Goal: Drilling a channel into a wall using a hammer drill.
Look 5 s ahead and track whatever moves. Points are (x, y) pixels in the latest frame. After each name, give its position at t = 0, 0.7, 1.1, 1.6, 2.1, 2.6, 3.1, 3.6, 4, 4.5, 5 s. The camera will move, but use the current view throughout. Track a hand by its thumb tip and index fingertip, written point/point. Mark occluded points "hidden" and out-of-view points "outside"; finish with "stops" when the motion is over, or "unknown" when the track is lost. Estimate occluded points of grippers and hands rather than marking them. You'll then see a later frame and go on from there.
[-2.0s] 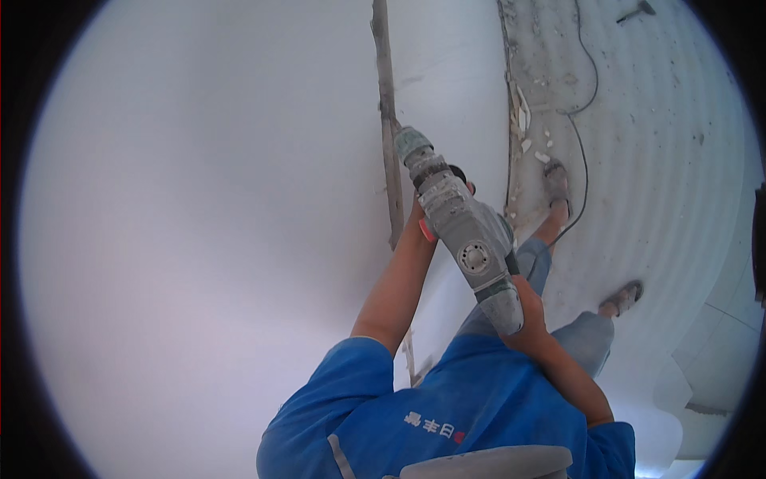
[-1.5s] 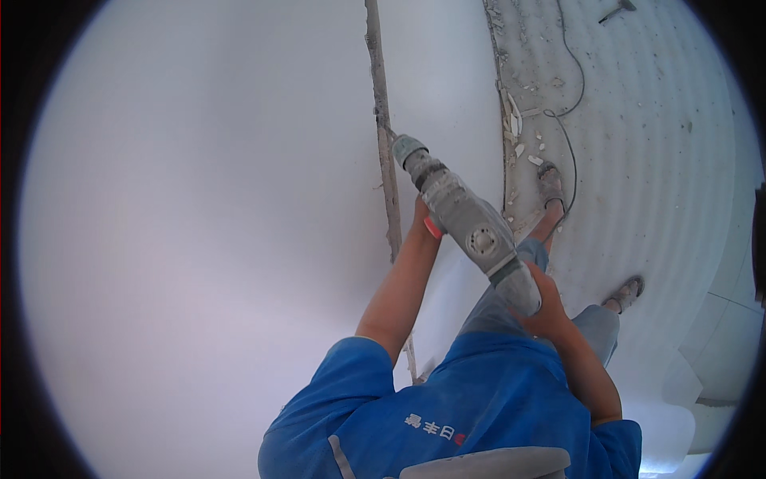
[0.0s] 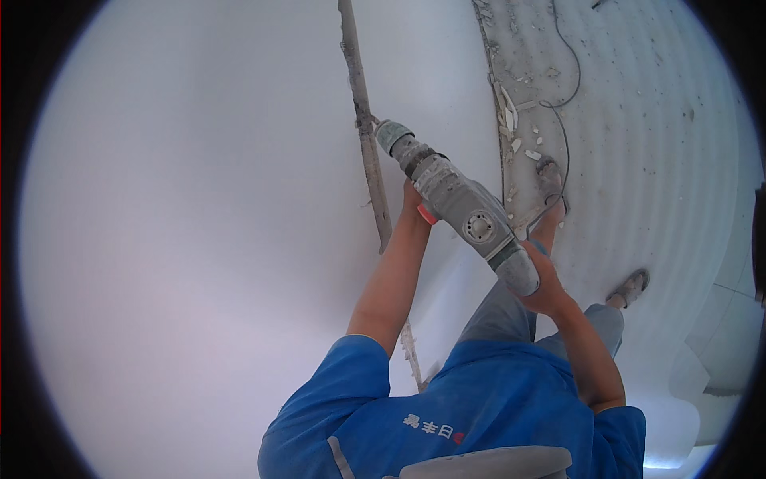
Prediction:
gray corded hammer drill: (462, 208) (472, 202) (478, 254) (485, 245) (477, 240) (476, 223) (490, 245) (462, 261) (452, 256) (466, 254) (469, 244)
left hand: (423, 163)/(433, 166) (429, 159)/(440, 159) (443, 204)/(449, 205) (445, 194)/(456, 197) (444, 183)/(453, 194) (435, 177)/(446, 180) (438, 201)/(447, 195) (433, 212)/(441, 216) (416, 193)/(434, 213) (426, 198)/(437, 212) (432, 182)/(447, 200)
right hand: (509, 284)/(512, 256) (515, 286)/(518, 248) (522, 334)/(523, 302) (526, 319)/(523, 292) (514, 314)/(512, 292) (525, 308)/(525, 277) (540, 330)/(534, 292) (505, 339)/(508, 316) (484, 331)/(488, 310) (505, 322)/(503, 298) (505, 312)/(504, 289)

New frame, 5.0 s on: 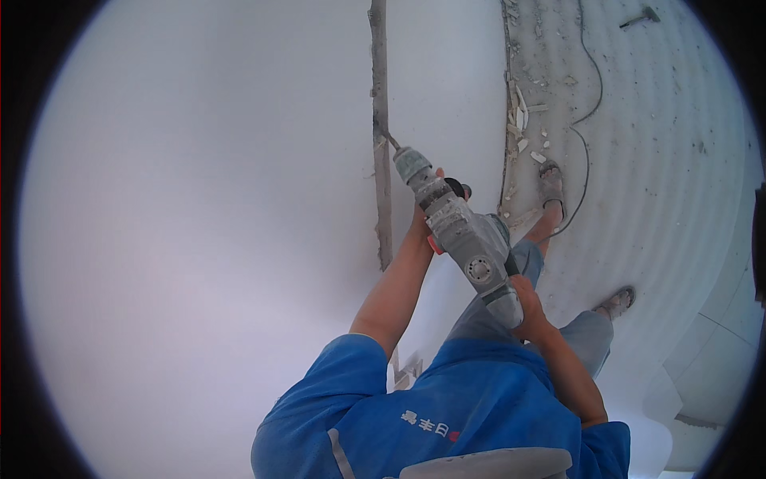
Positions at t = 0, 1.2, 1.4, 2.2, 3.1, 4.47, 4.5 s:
gray corded hammer drill: (466, 239) (460, 250) (461, 245) (462, 240) (439, 245) (442, 232) (441, 231)
left hand: (433, 172)/(448, 192) (415, 189)/(430, 202) (411, 182)/(427, 193) (414, 177)/(430, 193) (414, 174)/(434, 185) (419, 171)/(428, 175) (420, 169)/(430, 174)
right hand: (496, 312)/(497, 289) (496, 316)/(497, 290) (497, 311)/(495, 284) (506, 314)/(506, 284) (467, 325)/(471, 303) (475, 324)/(485, 291) (472, 326)/(482, 291)

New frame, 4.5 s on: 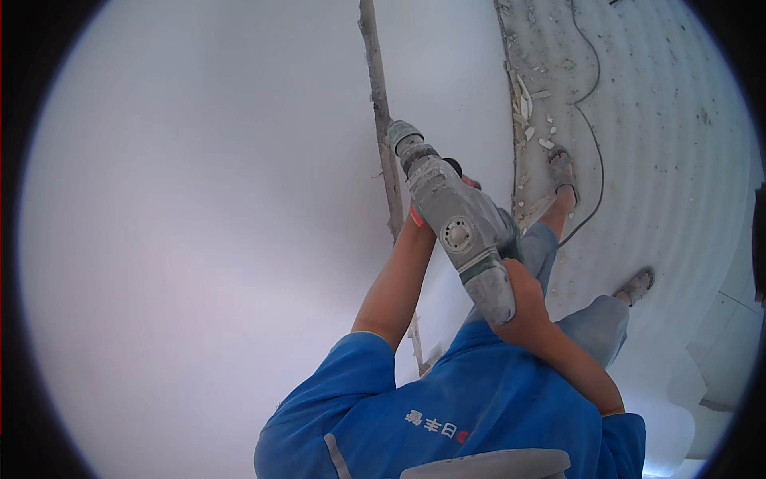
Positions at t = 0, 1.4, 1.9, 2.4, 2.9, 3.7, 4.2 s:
gray corded hammer drill: (452, 218) (444, 189) (488, 216) (477, 223) (483, 212) (490, 244) (490, 249)
left hand: (432, 162)/(441, 166) (423, 131)/(444, 133) (444, 161)/(459, 169) (427, 175)/(442, 174) (430, 169)/(445, 164) (440, 202)/(454, 199) (456, 193)/(474, 196)
right hand: (484, 305)/(492, 271) (473, 272)/(477, 244) (527, 287)/(531, 255) (527, 292)/(534, 258) (540, 282)/(542, 245) (545, 316)/(553, 279) (543, 326)/(553, 289)

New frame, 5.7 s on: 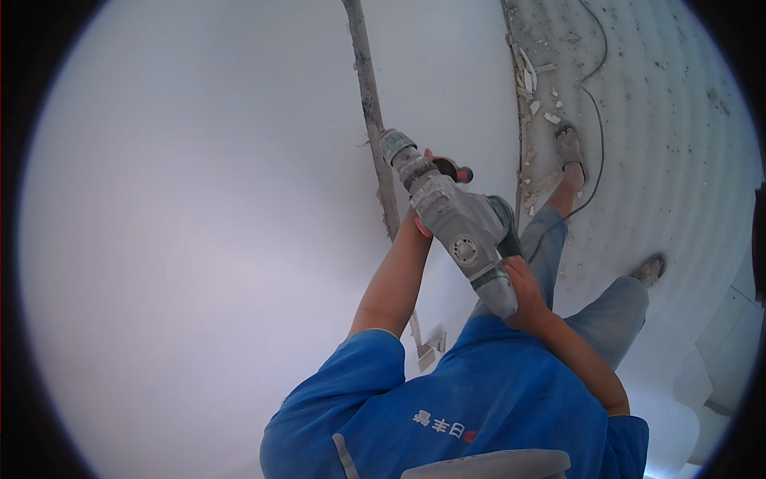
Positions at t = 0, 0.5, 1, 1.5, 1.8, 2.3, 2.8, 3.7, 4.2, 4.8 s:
gray corded hammer drill: (455, 223) (462, 222) (484, 211) (498, 200) (500, 188) (475, 201) (474, 201) (453, 227) (454, 218) (449, 232)
left hand: (425, 155)/(443, 170) (433, 152)/(454, 166) (427, 170)/(438, 167) (423, 174)/(437, 178) (420, 169)/(432, 174) (415, 164)/(431, 163) (426, 150)/(452, 149) (428, 174)/(448, 169) (438, 174)/(457, 169) (435, 165)/(451, 169)
right hand: (495, 297)/(495, 274) (503, 291)/(504, 267) (534, 279)/(536, 252) (566, 242)/(553, 227) (569, 227)/(555, 213) (529, 274)/(531, 248) (522, 276)/(522, 246) (488, 314)/(490, 281) (490, 314)/(492, 283) (478, 311)/(473, 285)

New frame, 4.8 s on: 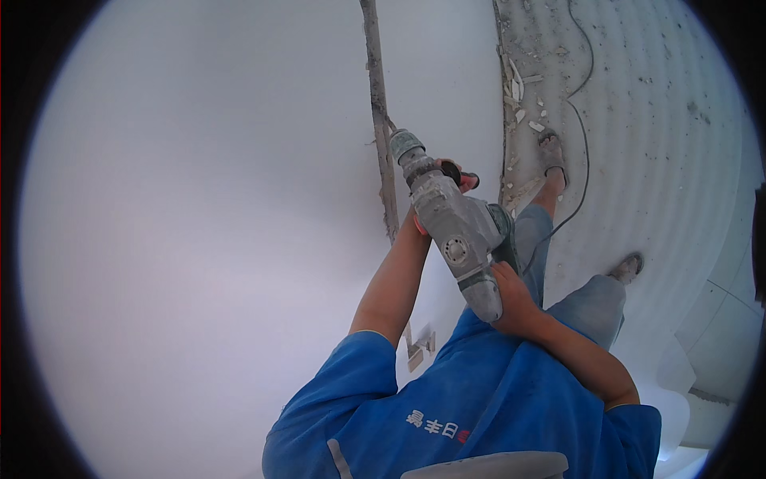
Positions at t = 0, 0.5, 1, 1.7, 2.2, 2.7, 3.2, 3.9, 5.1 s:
gray corded hammer drill: (451, 225) (468, 220) (461, 223) (484, 233) (464, 248) (467, 235) (459, 237) (450, 233) (458, 226)
left hand: (435, 161)/(450, 166) (431, 169)/(446, 170) (426, 169)/(440, 172) (441, 182)/(451, 181) (433, 192)/(446, 197) (439, 176)/(450, 181) (437, 173)/(447, 185) (428, 172)/(447, 184) (424, 178)/(433, 176)
right hand: (483, 301)/(480, 275) (509, 287)/(515, 264) (495, 298)/(501, 273) (535, 310)/(540, 271) (501, 319)/(507, 297) (506, 302)/(509, 281) (493, 308)/(496, 285) (483, 307)/(488, 284) (496, 298)/(501, 266)

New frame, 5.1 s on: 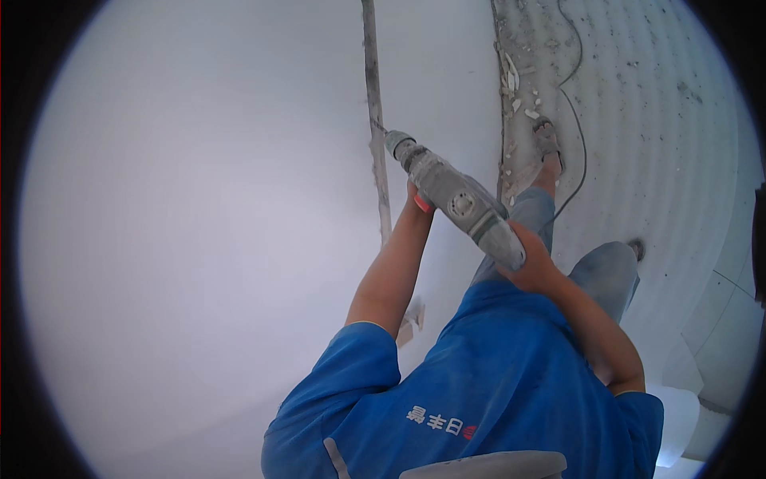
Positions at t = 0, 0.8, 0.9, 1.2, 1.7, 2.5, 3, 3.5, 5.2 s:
gray corded hammer drill: (455, 199) (450, 223) (450, 222) (456, 225) (448, 220) (465, 211) (454, 215) (450, 175) (468, 197)
left hand: (421, 160)/(430, 158) (430, 168)/(442, 176) (428, 163)/(439, 171) (426, 165)/(436, 173) (433, 164)/(444, 170) (436, 149)/(461, 162) (433, 148)/(447, 160) (423, 125)/(436, 132) (423, 146)/(440, 147)
right hand: (496, 261)/(499, 228) (482, 293)/(485, 271) (481, 283)/(484, 262) (480, 288)/(484, 270) (476, 288)/(478, 268) (504, 280)/(504, 253) (484, 284)/(487, 263) (484, 254)/(491, 229) (516, 259)/(523, 228)

